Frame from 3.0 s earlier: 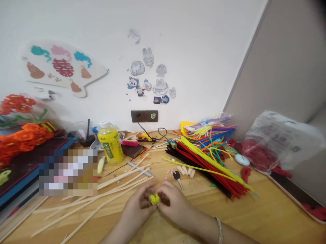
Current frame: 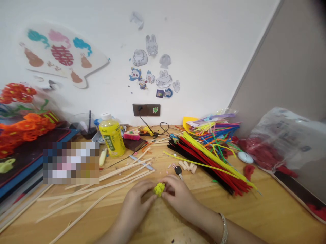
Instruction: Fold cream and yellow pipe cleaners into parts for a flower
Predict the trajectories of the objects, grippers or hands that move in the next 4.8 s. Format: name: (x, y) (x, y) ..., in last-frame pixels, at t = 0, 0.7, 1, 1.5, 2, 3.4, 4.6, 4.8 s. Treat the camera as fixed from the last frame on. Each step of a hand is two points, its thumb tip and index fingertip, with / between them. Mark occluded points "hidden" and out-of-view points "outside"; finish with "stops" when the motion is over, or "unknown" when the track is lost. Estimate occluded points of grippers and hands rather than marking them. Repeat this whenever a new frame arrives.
folded yellow pipe cleaner piece: (159, 189) (158, 190) (158, 189) (158, 191) (158, 191) (158, 190) (160, 201) (160, 203)
left hand: (156, 195)/(160, 188) (155, 193)/(161, 185) (155, 194)/(162, 186) (156, 194)/(163, 189) (155, 194)/(154, 201) (156, 194)/(155, 198) (161, 188)/(166, 208) (159, 187)/(166, 209)

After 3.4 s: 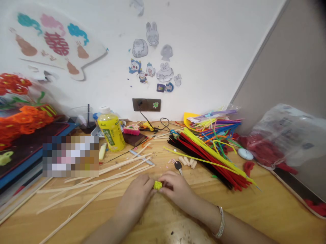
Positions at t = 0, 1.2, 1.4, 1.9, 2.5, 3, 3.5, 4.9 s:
folded yellow pipe cleaner piece: (158, 185) (160, 196) (159, 197) (159, 188) (158, 193) (159, 195) stops
left hand: (155, 189)/(155, 192) (161, 182)/(166, 202) (159, 181)/(166, 204) (161, 191)/(155, 201) (160, 200)/(154, 197) (158, 200)/(152, 198) (159, 200)/(154, 199) (159, 203)/(156, 201)
right hand: (160, 190)/(156, 187) (159, 187)/(158, 185) (159, 187)/(158, 187) (161, 193)/(157, 184) (162, 200)/(157, 192) (162, 194)/(158, 193) (159, 197)/(158, 193) (163, 203)/(157, 195)

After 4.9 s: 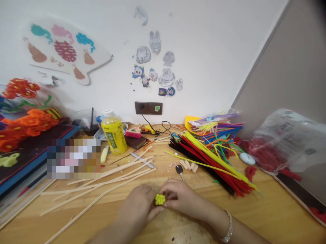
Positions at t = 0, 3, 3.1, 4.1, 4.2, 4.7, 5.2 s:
folded yellow pipe cleaner piece: (160, 199) (148, 182) (143, 178) (151, 183) (150, 183) (148, 185) (148, 174)
yellow hot glue gun: (149, 129) (179, 153) (179, 155) (180, 163) stops
left hand: (160, 207)/(157, 204) (146, 181)/(148, 183) (144, 175)/(145, 176) (150, 185)/(154, 181) (152, 183)/(151, 189) (152, 184)/(153, 186) (148, 175)/(147, 173)
right hand: (164, 206)/(158, 199) (173, 161)/(176, 157) (172, 163)/(176, 161) (178, 172)/(179, 169) (178, 170)/(179, 167) stops

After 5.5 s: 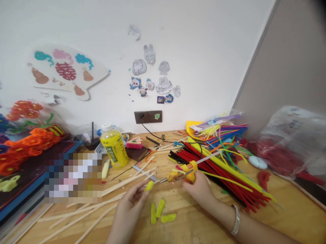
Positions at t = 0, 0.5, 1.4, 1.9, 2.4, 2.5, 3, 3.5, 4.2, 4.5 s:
folded yellow pipe cleaner piece: (149, 186) (150, 188) (155, 201) (155, 202) (155, 201) (155, 201) (155, 195) (156, 190) (152, 192) (150, 190)
yellow hot glue gun: (185, 171) (186, 173) (183, 183) (182, 183) (183, 180) (183, 180) (183, 178) stops
left hand: (151, 190)/(148, 184) (152, 189)/(151, 174) (158, 194)/(158, 193) (157, 193)/(158, 191) (156, 193)/(159, 193) (157, 194)/(159, 191) (157, 193)/(156, 186) (160, 201)/(156, 185) (156, 195)/(152, 192) (154, 192)/(151, 190)
right hand: (184, 181)/(185, 178) (184, 181)/(185, 178) (184, 189)/(175, 183) (183, 189)/(176, 184) (186, 186)/(176, 179) (186, 186)/(178, 179) (186, 184)/(177, 176) (187, 182)/(182, 180) (187, 184)/(180, 178) (187, 183)/(181, 178)

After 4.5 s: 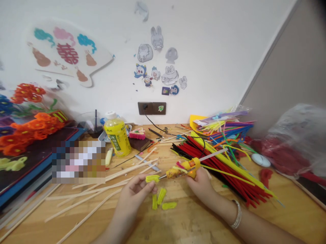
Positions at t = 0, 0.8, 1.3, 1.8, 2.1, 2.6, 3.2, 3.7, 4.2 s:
folded yellow pipe cleaner piece: (152, 179) (145, 172) (153, 181) (159, 185) (164, 193) stops
folded yellow pipe cleaner piece: (169, 205) (169, 205) (169, 206) (169, 185) (169, 188) (168, 190) stops
left hand: (157, 181)/(153, 179) (149, 173)/(146, 175) (157, 185)/(154, 182) (162, 189)/(158, 190) (170, 200)/(165, 198) (170, 198)/(165, 199) (170, 198)/(165, 200) (169, 197)/(164, 202) (171, 198)/(163, 202)
right hand: (189, 175)/(183, 170) (189, 166)/(188, 159) (170, 218)/(169, 206) (172, 187)/(172, 190) (170, 190)/(169, 193) (170, 193)/(169, 195) (171, 192)/(171, 197) stops

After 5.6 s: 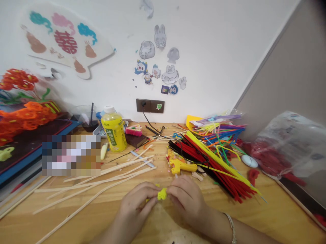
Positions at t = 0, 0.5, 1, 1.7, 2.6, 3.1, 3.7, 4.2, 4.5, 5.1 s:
left hand: (158, 196)/(163, 198) (157, 197)/(162, 201) (158, 194)/(160, 197) (157, 193)/(158, 204) (157, 193)/(158, 204) (157, 194)/(157, 207) (156, 194)/(158, 203) (155, 191)/(156, 202) (162, 207)/(160, 177) (164, 213)/(165, 189)
right hand: (172, 193)/(166, 196) (171, 195)/(164, 198) (168, 192)/(166, 195) (167, 192)/(168, 197) (165, 192)/(167, 198) (166, 193)/(169, 200) (164, 193)/(166, 203) (165, 191)/(166, 200) (166, 190)/(166, 197) (166, 198)/(169, 205)

